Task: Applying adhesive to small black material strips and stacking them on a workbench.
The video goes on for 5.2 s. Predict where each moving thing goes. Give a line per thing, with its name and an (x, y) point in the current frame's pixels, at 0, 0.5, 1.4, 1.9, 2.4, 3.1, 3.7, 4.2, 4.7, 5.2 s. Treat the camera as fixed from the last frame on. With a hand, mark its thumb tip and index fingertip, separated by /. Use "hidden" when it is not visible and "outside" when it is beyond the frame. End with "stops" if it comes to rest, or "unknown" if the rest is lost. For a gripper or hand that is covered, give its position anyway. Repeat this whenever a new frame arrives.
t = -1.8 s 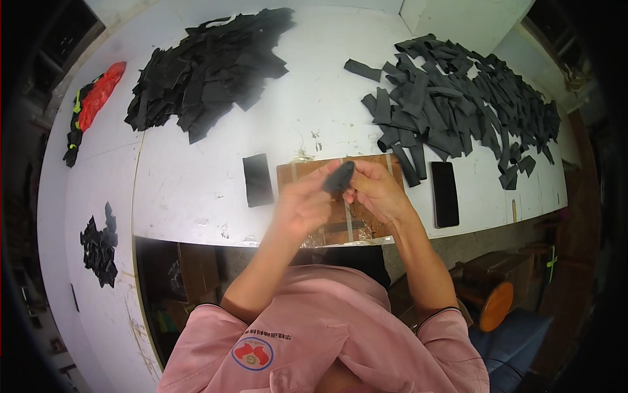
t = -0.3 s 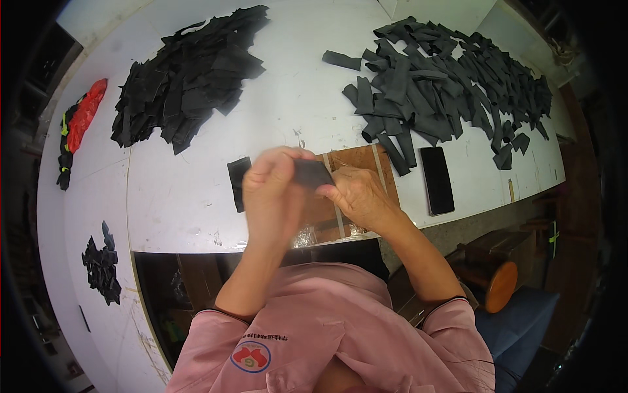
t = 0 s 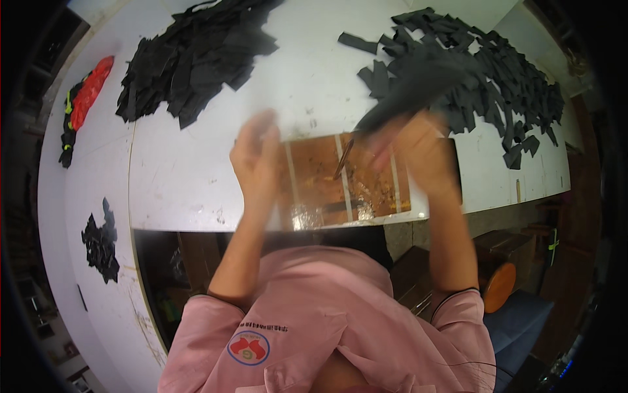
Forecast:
black fabric sleeve: (261, 153) (275, 147) (303, 190) (284, 186) (292, 169) (319, 214) (348, 165) (355, 165) (348, 162) (337, 151)
left hand: (273, 131)/(264, 119) (254, 154)/(253, 154) (291, 196)/(289, 198) (300, 210)/(300, 211) (292, 203)/(287, 186) (317, 225)/(329, 190) (324, 152)/(357, 116) (338, 158)/(350, 135) (337, 162)/(335, 140) (324, 160)/(326, 133)
right hand: (391, 113)/(379, 133) (304, 198)/(307, 182) (301, 193)/(312, 190) (305, 215)/(308, 197) (311, 199)/(312, 194) (337, 195)/(336, 199) (372, 128)/(372, 145) (357, 142)/(353, 156) (346, 146)/(346, 162) (339, 148)/(341, 162)

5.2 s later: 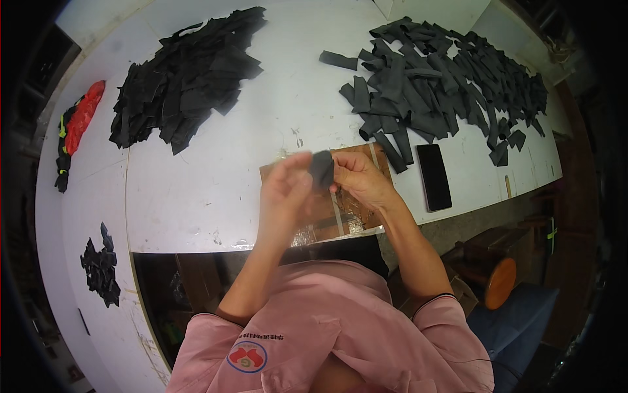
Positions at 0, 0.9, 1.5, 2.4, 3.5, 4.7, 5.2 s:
black fabric sleeve: (322, 169) (339, 169) (315, 169) hidden hidden hidden hidden
large pile of flat black fabric pieces: (186, 79) (186, 79) (186, 79) (184, 79) (198, 141) (207, 166) (207, 166)
left hand: (310, 178)/(311, 153) (348, 180)/(342, 175) (291, 162)/(305, 162) (229, 104)/(209, 69) (201, 172)/(203, 140) (175, 85)/(171, 79) (194, 47)/(176, 35)
right hand: (324, 166)/(327, 180) (327, 190)/(330, 180) (320, 189)/(339, 187) (357, 136)/(364, 129) (360, 137)/(364, 142) (364, 86)/(372, 101) (282, 32)/(299, 29)

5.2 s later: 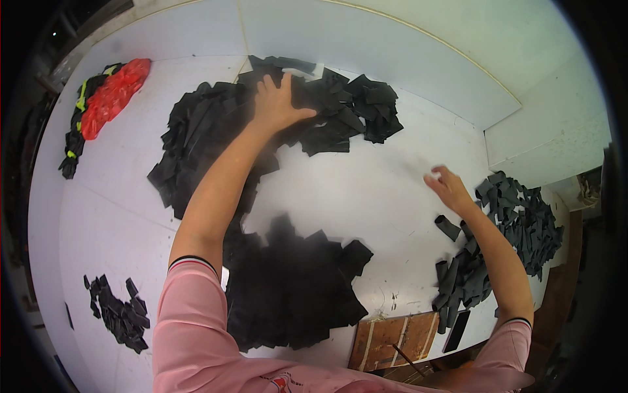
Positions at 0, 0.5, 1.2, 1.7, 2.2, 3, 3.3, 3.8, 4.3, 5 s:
large pile of flat black fabric pieces: (280, 265) (278, 169) (283, 206) (268, 247) (248, 240) (248, 223) (248, 238) (244, 249) (255, 251) (255, 251)
small bunch of black fabric pieces: hidden hidden (292, 87) (292, 87) (292, 87) (284, 84) (276, 85) (209, 190) hidden hidden
overlapping black fabric strips: hidden hidden hidden hidden hidden (186, 106) (186, 106) (186, 106) (194, 106) (210, 154)
flat black fabric strips: hidden hidden hidden (369, 138) (369, 138) (369, 138) (369, 138) (369, 138) (369, 138) (283, 163)
left hand: (310, 115)/(287, 74) (309, 126)/(301, 93) (324, 165)/(343, 150) (285, 283)/(307, 260) (242, 205)/(232, 175) (213, 168)/(203, 146) (203, 199)/(192, 175) (183, 198)/(174, 182) (203, 115)/(200, 99) (195, 165)/(205, 159)
right hand: (426, 178)/(435, 173) (348, 105)/(380, 98) (348, 166)/(350, 154) (308, 287)/(322, 264) (336, 299)/(349, 266) (287, 99)/(301, 80) (281, 94)/(282, 87) (231, 212)/(217, 199) (329, 147)/(343, 121) (252, 175)/(247, 168)

